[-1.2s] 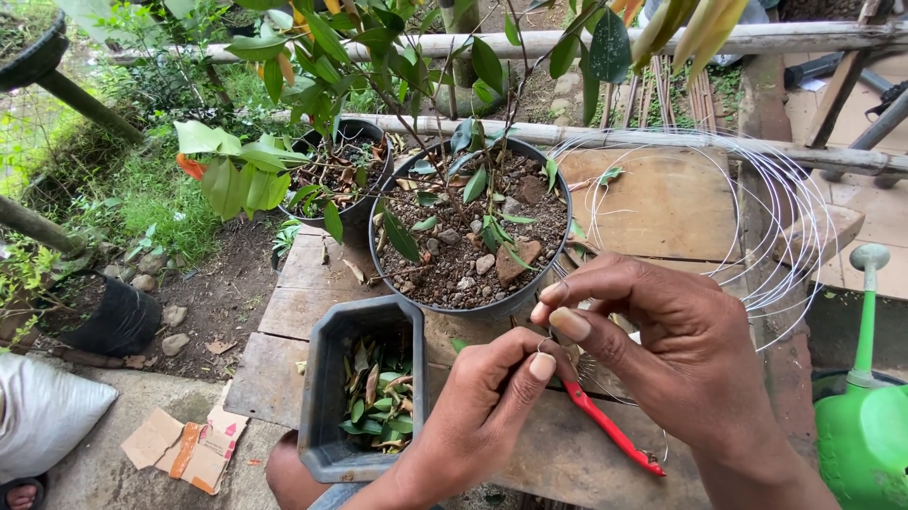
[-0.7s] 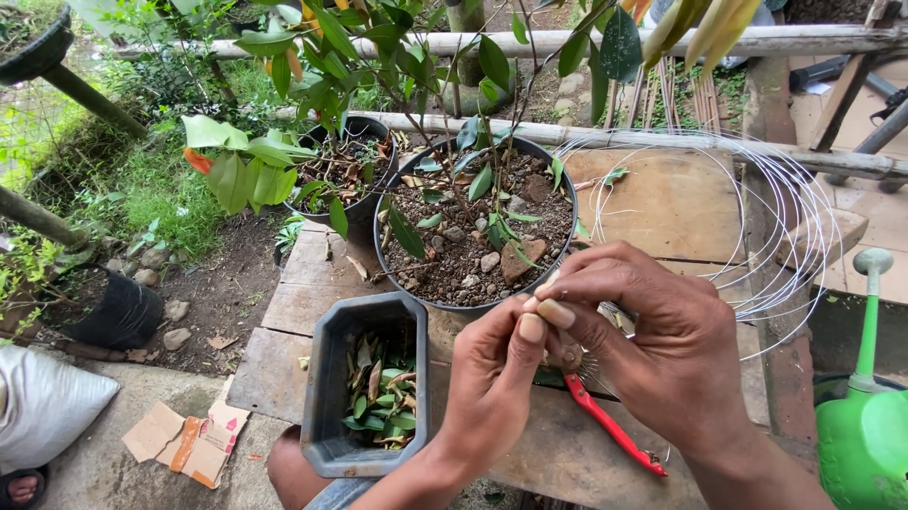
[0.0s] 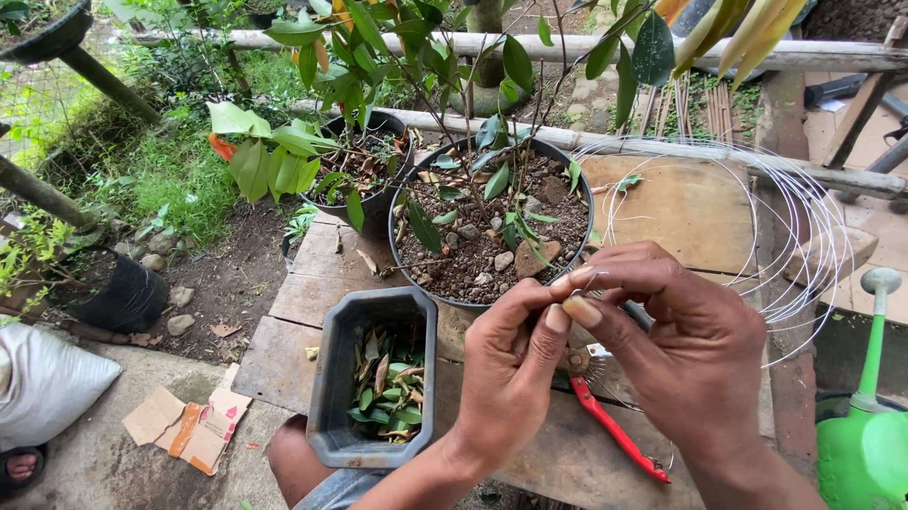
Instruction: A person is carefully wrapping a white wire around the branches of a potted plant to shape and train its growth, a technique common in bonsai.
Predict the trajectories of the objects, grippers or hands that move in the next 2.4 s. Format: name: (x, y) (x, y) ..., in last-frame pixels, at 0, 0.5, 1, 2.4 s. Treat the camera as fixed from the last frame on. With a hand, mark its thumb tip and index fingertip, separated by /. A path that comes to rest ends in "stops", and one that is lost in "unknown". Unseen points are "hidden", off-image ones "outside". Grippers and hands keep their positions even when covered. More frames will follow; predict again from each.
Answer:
short piece of thin white wire: (575, 288) (591, 304) (590, 299) (590, 296)
left hand: (567, 316)/(576, 309) (577, 334)/(601, 344) (575, 342)/(606, 358) (566, 336)/(585, 355)
right hand: (577, 303)/(585, 282) (612, 302)/(622, 293) (611, 292)/(629, 279) (606, 277)/(622, 263)

